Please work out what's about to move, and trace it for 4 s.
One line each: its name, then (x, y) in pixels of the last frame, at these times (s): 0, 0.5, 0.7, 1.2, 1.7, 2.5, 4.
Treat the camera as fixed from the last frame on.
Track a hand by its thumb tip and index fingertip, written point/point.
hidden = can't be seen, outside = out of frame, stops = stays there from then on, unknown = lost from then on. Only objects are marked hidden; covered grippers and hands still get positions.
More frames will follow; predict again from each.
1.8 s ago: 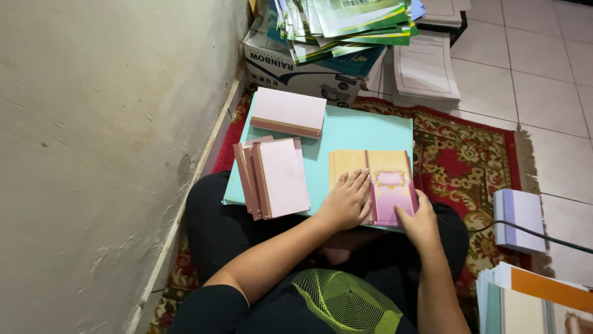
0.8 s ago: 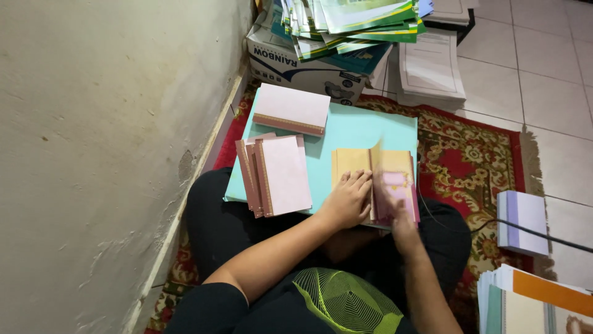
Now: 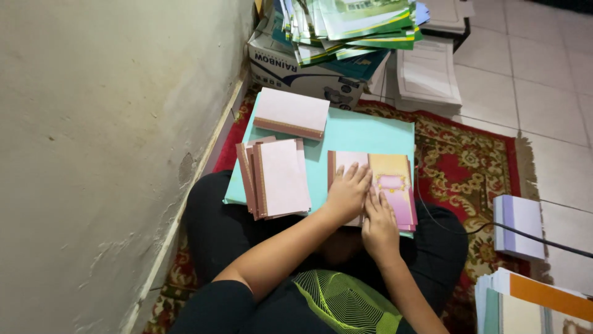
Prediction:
pink and yellow invitation card: (349, 184) (347, 184) (348, 185) (346, 185) (345, 184) (345, 184) (283, 172)
left hand: (367, 191)/(372, 173) (359, 187)/(359, 165) (357, 188)/(358, 164) (355, 187)/(357, 163) (359, 182)/(359, 158) (364, 172)/(363, 151) (307, 212)/(314, 190)
right hand: (369, 221)/(364, 195) (365, 185)/(362, 162) (366, 175)/(361, 153) (367, 194)/(359, 173) (366, 187)/(359, 164) (369, 197)/(364, 173) (369, 202)/(372, 185)

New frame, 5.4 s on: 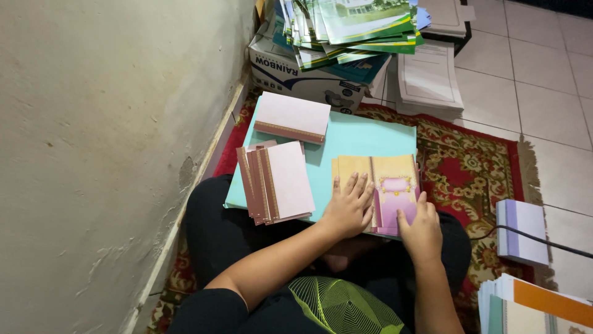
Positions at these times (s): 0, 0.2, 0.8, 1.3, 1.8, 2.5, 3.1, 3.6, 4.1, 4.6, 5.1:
pink and yellow invitation card: (376, 193) (377, 192) (378, 192) (380, 192) (375, 190) (366, 185) (358, 184) (353, 190) stops
left hand: (373, 209)/(373, 185) (372, 211)/(374, 186) (372, 210)/(374, 188) (372, 210)/(374, 188) (370, 210)/(375, 187) (364, 217)/(367, 188) (375, 206)/(383, 184) (364, 186)/(366, 162) (362, 185)/(362, 160) stops
right hand: (399, 211)/(424, 194) (409, 213)/(420, 194) (416, 213)/(416, 196) (417, 214)/(415, 191) (405, 208)/(413, 182) (378, 218)/(370, 194) (375, 221)/(369, 202) (376, 225)/(370, 197) (370, 193)/(366, 169) (371, 195)/(367, 171) (371, 203)/(369, 176)

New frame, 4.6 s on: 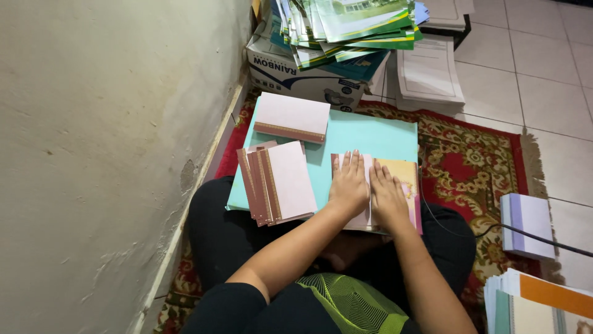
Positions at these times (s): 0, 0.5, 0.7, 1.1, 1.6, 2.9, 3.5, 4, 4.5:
left hand: (364, 183)/(361, 157) (362, 182)/(361, 157) (363, 182)/(362, 157) (363, 182)/(361, 157) (367, 182)/(368, 160) (365, 182)/(367, 160) (371, 180)/(372, 160) (370, 178)/(371, 158) (357, 241)/(373, 220)
right hand: (374, 192)/(370, 168) (375, 200)/(371, 174) (377, 217)/(374, 190) (376, 204)/(372, 180) (374, 198)/(370, 173) (377, 203)/(372, 177) (378, 227)/(374, 196) (379, 215)/(373, 187) (380, 208)/(375, 188)

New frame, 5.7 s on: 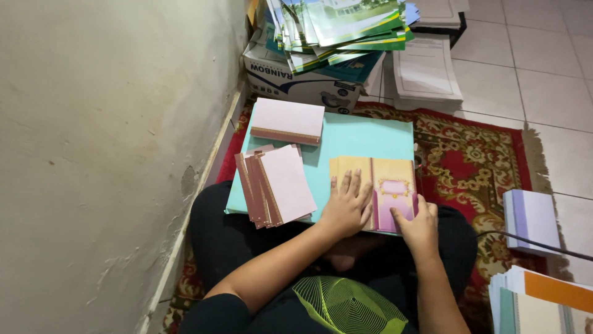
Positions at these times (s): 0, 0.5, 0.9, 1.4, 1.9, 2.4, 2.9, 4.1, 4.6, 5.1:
pink and yellow invitation card: (376, 193) (376, 193) (376, 193) (374, 191) (373, 189) (364, 190) (353, 193) stops
left hand: (372, 207)/(371, 184) (373, 208)/(374, 184) (372, 208)/(372, 184) (370, 208)/(372, 185) (370, 209)/(371, 186) (352, 187)/(357, 173) (368, 192)/(374, 168) (363, 187)/(362, 166) (369, 180)/(372, 160) (369, 183)/(367, 160)
right hand: (392, 209)/(418, 196) (398, 211)/(422, 191) (397, 212)/(422, 192) (415, 206)/(418, 183) (412, 206)/(388, 190) (371, 226)/(368, 200) (376, 231)/(369, 203) (373, 180)/(369, 157) (377, 227)/(374, 198) (374, 187)/(371, 162)

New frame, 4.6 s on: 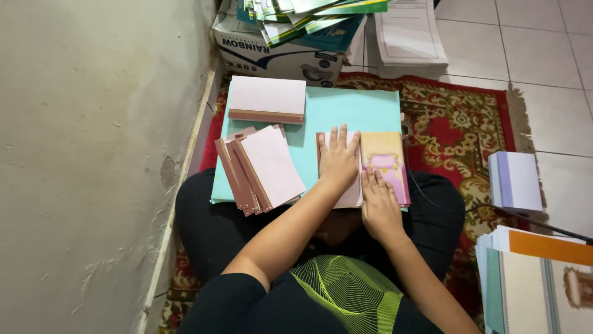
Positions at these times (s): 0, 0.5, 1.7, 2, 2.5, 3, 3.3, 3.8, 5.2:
pink and yellow invitation card: (339, 169) (340, 169) (266, 167) stops
pink and yellow invitation card: (384, 164) (384, 164) (384, 164) (363, 166) (365, 168) (363, 165) (364, 163) (348, 160) (340, 168)
left hand: (356, 154)/(358, 134) (357, 157)/(353, 133) (321, 186)/(318, 168) (367, 184)/(363, 159) (367, 185)/(365, 160) (362, 185)/(360, 161) (361, 186)/(359, 162) (355, 195)/(358, 167) (356, 166)/(356, 138)
right hand: (367, 202)/(363, 173) (362, 161)/(357, 135) (379, 165)/(387, 150) (387, 173)/(408, 159) (389, 182)/(409, 170) (399, 179)/(412, 163) (397, 177)/(404, 161) (361, 191)/(363, 168) (365, 172)/(359, 144)

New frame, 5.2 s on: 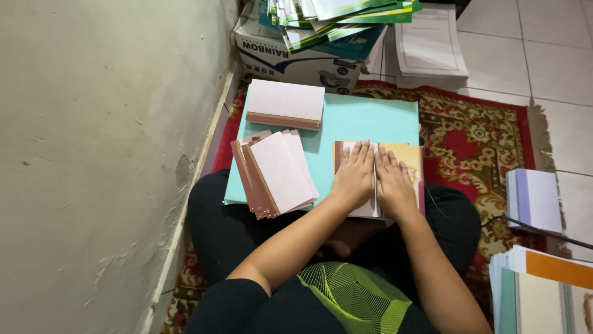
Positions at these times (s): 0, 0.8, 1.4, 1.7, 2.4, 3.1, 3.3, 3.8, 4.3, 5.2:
pink and yellow invitation card: (356, 177) (355, 177) (356, 178) (355, 187) (283, 175) stops
pink and yellow invitation card: (405, 170) (405, 170) (405, 170) (405, 170) (405, 170) (394, 184) (396, 185) (389, 184) (382, 181) (363, 182)
left hand: (370, 176)/(372, 147) (370, 172)/(373, 147) (374, 186)/(379, 166) (360, 224)/(372, 206) (308, 215)/(311, 188) (378, 201)/(384, 174) (378, 202)/(382, 174) (376, 200)/(380, 174) (371, 208)/(375, 177) (374, 174)/(379, 151)
right hand: (379, 182)/(375, 154) (377, 171)/(375, 146) (384, 207)/(379, 184) (387, 203)/(377, 182) (400, 191)/(402, 177) (404, 194)/(429, 172) (420, 188)/(426, 172) (425, 185)/(428, 173) (403, 188)/(383, 174) (383, 218)/(376, 191)

